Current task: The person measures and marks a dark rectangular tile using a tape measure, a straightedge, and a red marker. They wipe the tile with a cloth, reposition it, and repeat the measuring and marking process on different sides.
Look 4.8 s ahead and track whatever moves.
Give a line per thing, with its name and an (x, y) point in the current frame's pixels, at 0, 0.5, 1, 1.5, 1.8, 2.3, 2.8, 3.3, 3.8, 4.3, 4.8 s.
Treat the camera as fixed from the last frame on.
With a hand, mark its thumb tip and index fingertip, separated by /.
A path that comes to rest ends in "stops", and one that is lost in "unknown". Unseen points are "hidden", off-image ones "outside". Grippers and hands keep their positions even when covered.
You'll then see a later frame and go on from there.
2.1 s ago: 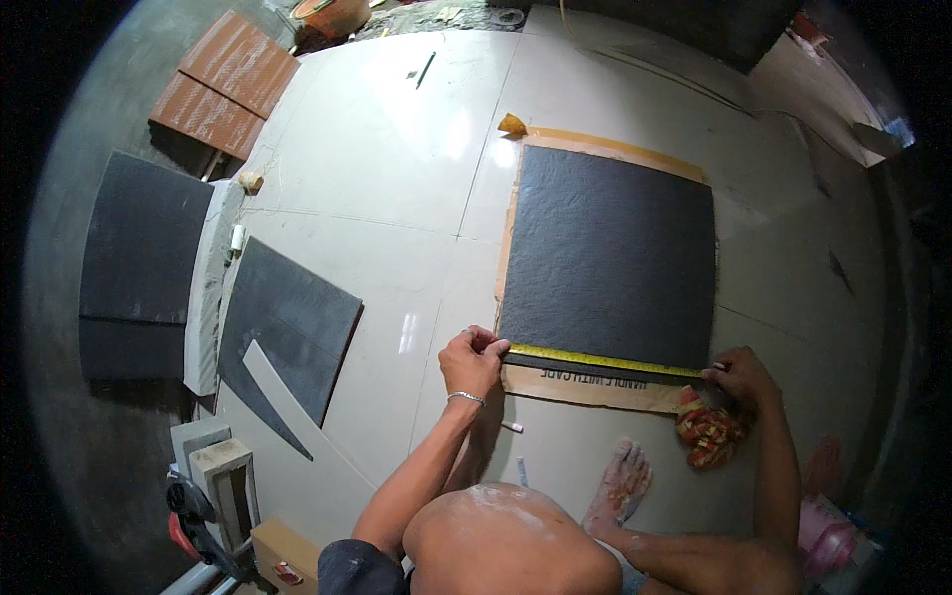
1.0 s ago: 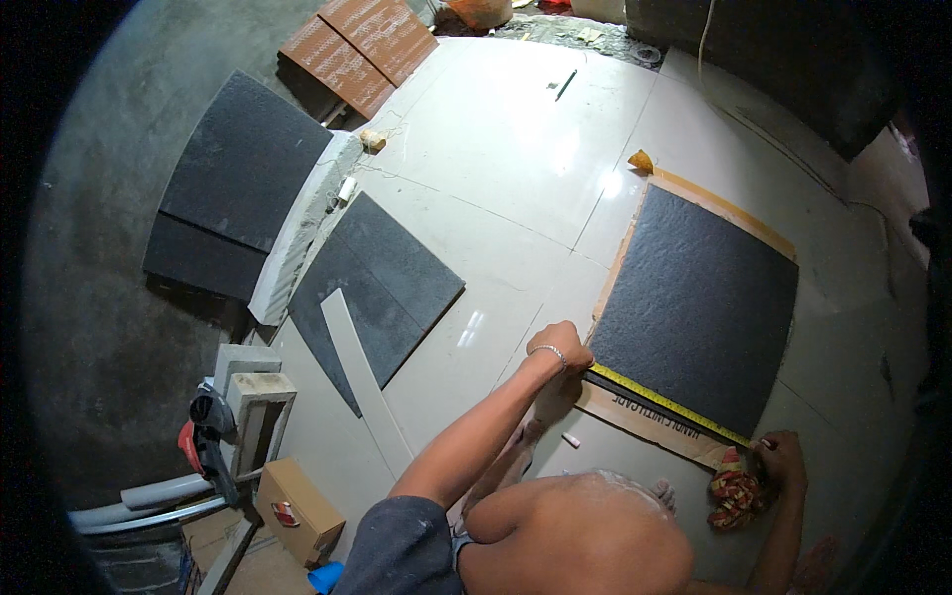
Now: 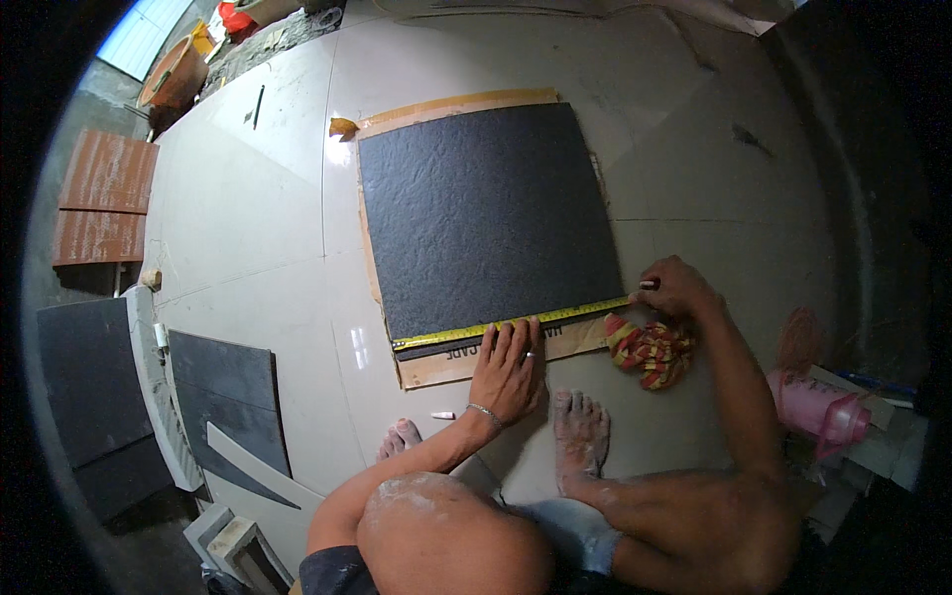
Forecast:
red marker: (650, 284) (649, 282) (649, 291) (661, 306) (611, 313) (596, 327) stops
left hand: (537, 377)/(529, 327) (540, 379)/(525, 351) (545, 372)/(542, 316) stops
right hand: (636, 299)/(647, 285) (635, 297)/(646, 281) (635, 296)/(650, 292) (628, 281)/(625, 296) (582, 316)/(586, 317) (567, 329)/(576, 321) stops

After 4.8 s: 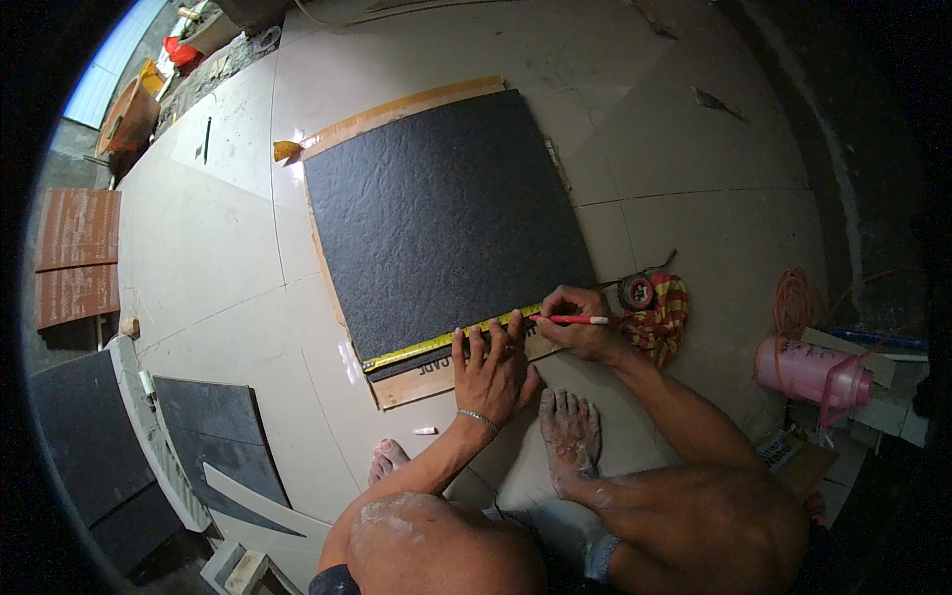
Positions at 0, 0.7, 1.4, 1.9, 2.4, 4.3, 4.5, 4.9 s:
tape measure with yellow blade: (637, 292) (634, 291) (614, 215) (571, 109) (575, 88) (567, 103) stops
red marker: (571, 318) (644, 267) (605, 204) (575, 101) (583, 84) (505, 131) stops
left hand: (532, 370)/(517, 314) (526, 367)/(516, 316) (482, 299)/(460, 247) (452, 171)/(432, 133) (457, 166)/(422, 125) (455, 182)/(425, 154) (455, 179)/(426, 162) (454, 179)/(428, 164)
right hand: (541, 321)/(549, 316) (608, 291)/(607, 280) (614, 244)/(611, 208) (574, 126)/(572, 113) (582, 110)/(580, 100) (476, 135)/(482, 125) stops

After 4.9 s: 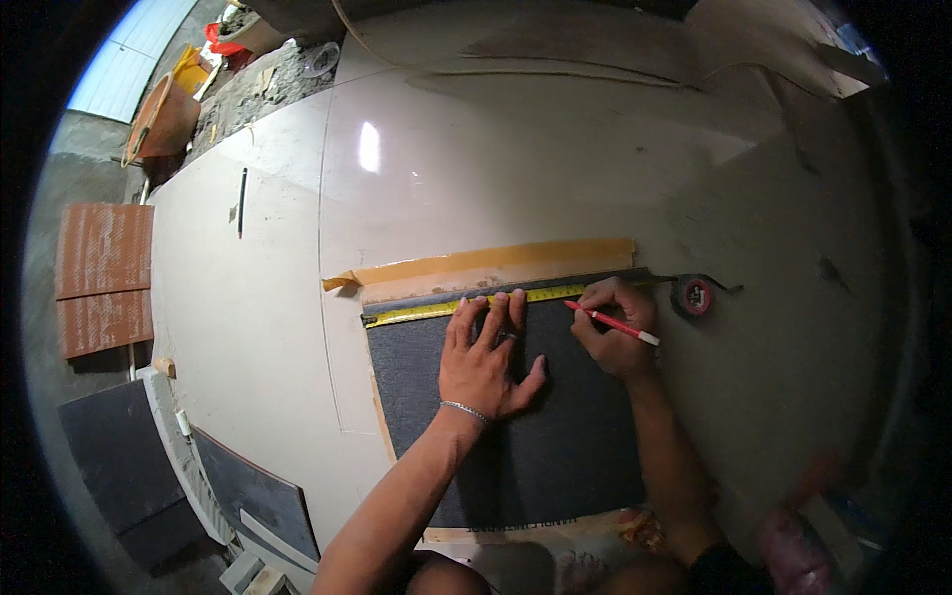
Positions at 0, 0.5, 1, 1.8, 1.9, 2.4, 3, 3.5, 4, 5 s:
tape measure with yellow blade: (693, 295) (693, 296) (693, 295) (693, 296) (692, 295) (692, 295) (685, 291) (675, 307) (555, 511) (432, 552)
red marker: (613, 321) (610, 321) (609, 322) (611, 320) (609, 316) (611, 314) (750, 322) (682, 255) (556, 471) (459, 518)
left hand: (540, 361)/(513, 321) (539, 361)/(512, 309) (537, 360)/(511, 308) (533, 362)/(508, 322) (533, 362)/(508, 321) (533, 362)/(507, 323) (524, 348)/(501, 292) (500, 330)/(484, 290) (421, 533)/(379, 527) (381, 513)/(365, 501)
right hand: (577, 311)/(589, 307) (573, 311)/(586, 303) (572, 312)/(586, 305) (574, 312)/(586, 307) (575, 311)/(587, 306) (572, 312)/(583, 307) (752, 293)/(734, 256) (661, 314)/(666, 256) (550, 508)/(546, 486) (446, 540)/(464, 518)

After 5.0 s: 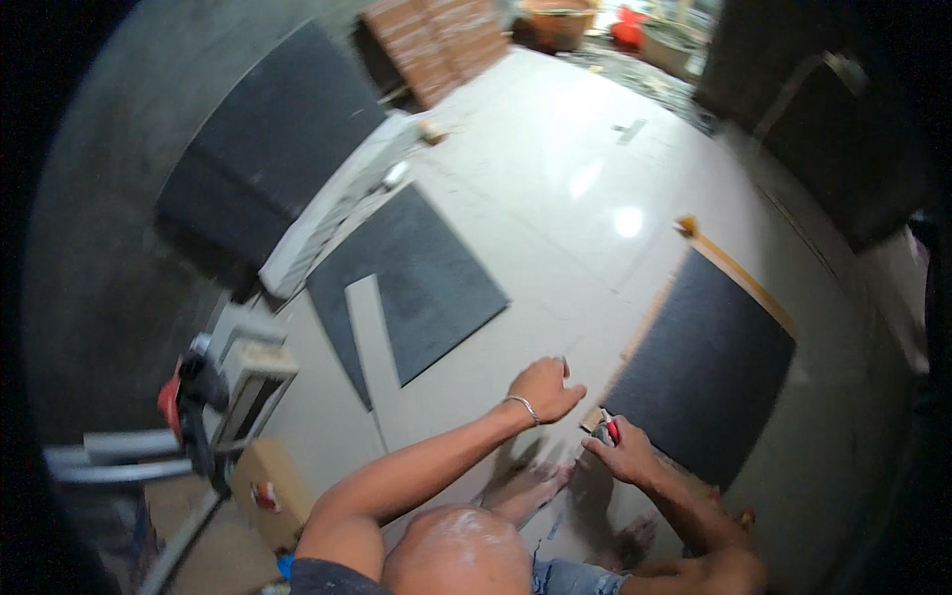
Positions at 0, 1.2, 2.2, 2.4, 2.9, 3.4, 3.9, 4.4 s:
tape measure with yellow blade: (598, 431) hidden (530, 368) stops
red marker: (611, 427) (650, 416) (648, 492) stops
long beige straightedge strip: (379, 372) (598, 239) (718, 383) (721, 378) (721, 383) (725, 383) (718, 382) (722, 389)
left hand: (574, 374)/(555, 360) (594, 258)/(581, 229) (708, 401)/(685, 360) (704, 374)/(678, 345) (751, 273)/(734, 265) (757, 273)/(744, 268) (751, 271)/(734, 249) (754, 270)/(740, 266)
right hand: (586, 440)/(604, 434) (622, 430)/(634, 433) (649, 471)/(639, 491) (654, 473)/(645, 493) (622, 482)/(662, 482) stops

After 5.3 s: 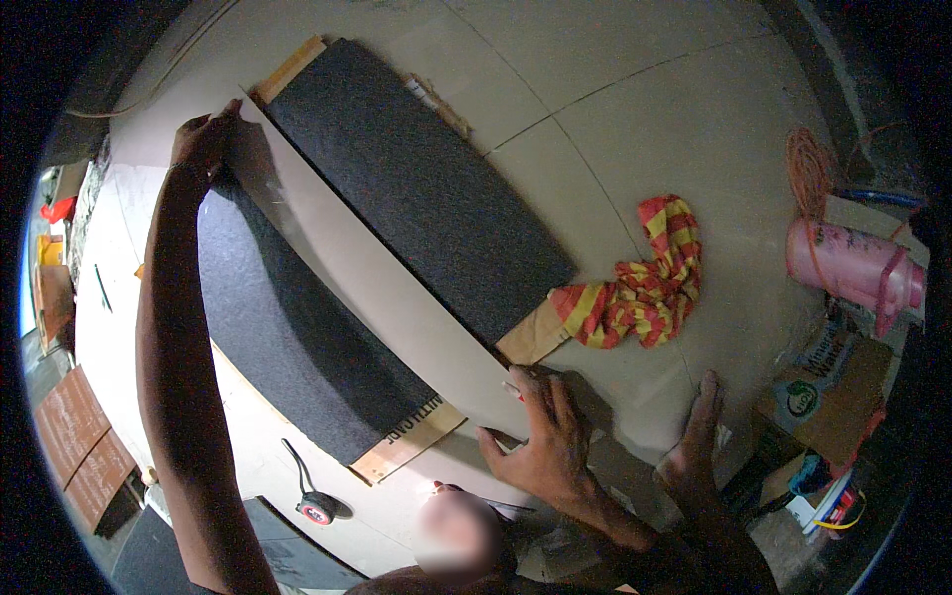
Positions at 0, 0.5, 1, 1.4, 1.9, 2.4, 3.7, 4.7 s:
red marker: (515, 391) (514, 390) (533, 382) (526, 385) (533, 380) (533, 377) stops
long beige straightedge strip: (354, 268) (355, 269) (354, 280) (346, 278) (352, 278) (350, 279) (344, 259) (337, 256)
left hand: (238, 101)/(238, 121) (232, 101)/(231, 122) (213, 115)/(214, 124) (199, 118)/(204, 122) (216, 102)/(213, 127) (214, 97)/(211, 124) (223, 114)/(218, 127) (222, 114)/(202, 138)
right hand: (492, 431)/(517, 370) (491, 429)/(515, 367) (490, 398)/(520, 360) (492, 381)/(500, 369) (496, 377)/(503, 370) stops

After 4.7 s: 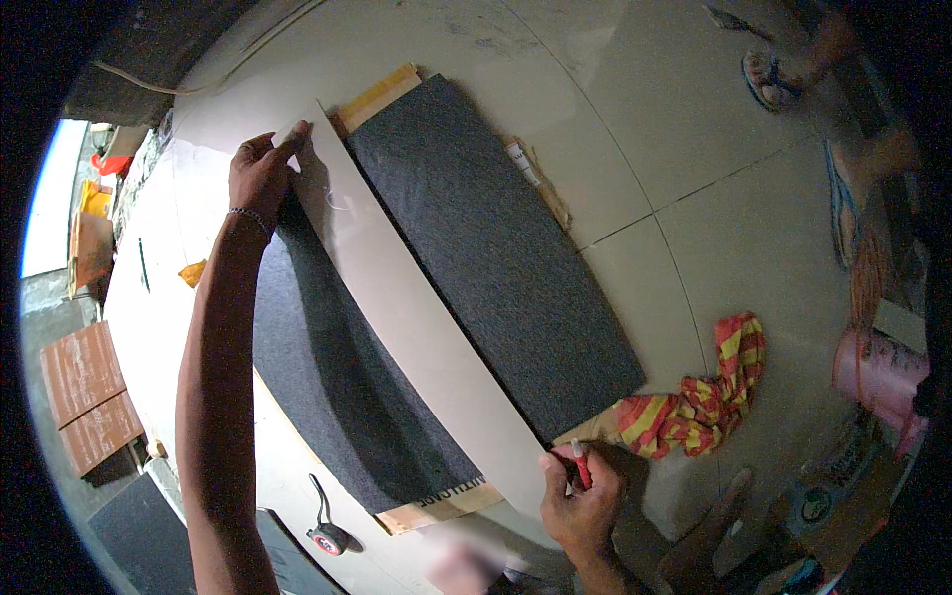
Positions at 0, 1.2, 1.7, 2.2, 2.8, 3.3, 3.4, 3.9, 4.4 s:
red marker: (582, 464) (575, 463) (630, 432) (592, 423) (532, 359) (498, 289) (447, 212) (368, 100) (388, 127)
long beige straightedge strip: (405, 315) (445, 357) (436, 349) (436, 343) (431, 321) (414, 297) stops
left hand: (297, 126)/(272, 143) (416, 368)/(385, 254) (425, 370)/(386, 252) (425, 368)/(383, 250) (440, 368)/(394, 254) (449, 370)/(399, 256) (451, 372)/(400, 260) (456, 363)/(405, 257) (456, 365)/(404, 258)
right hand: (545, 458)/(556, 455) (542, 456)/(553, 454) (603, 440)/(607, 436) (563, 429)/(574, 421) (509, 365)/(519, 355) (474, 300)/(497, 299) (426, 218)/(451, 218) (356, 106)/(367, 103) (367, 135)/(386, 136)

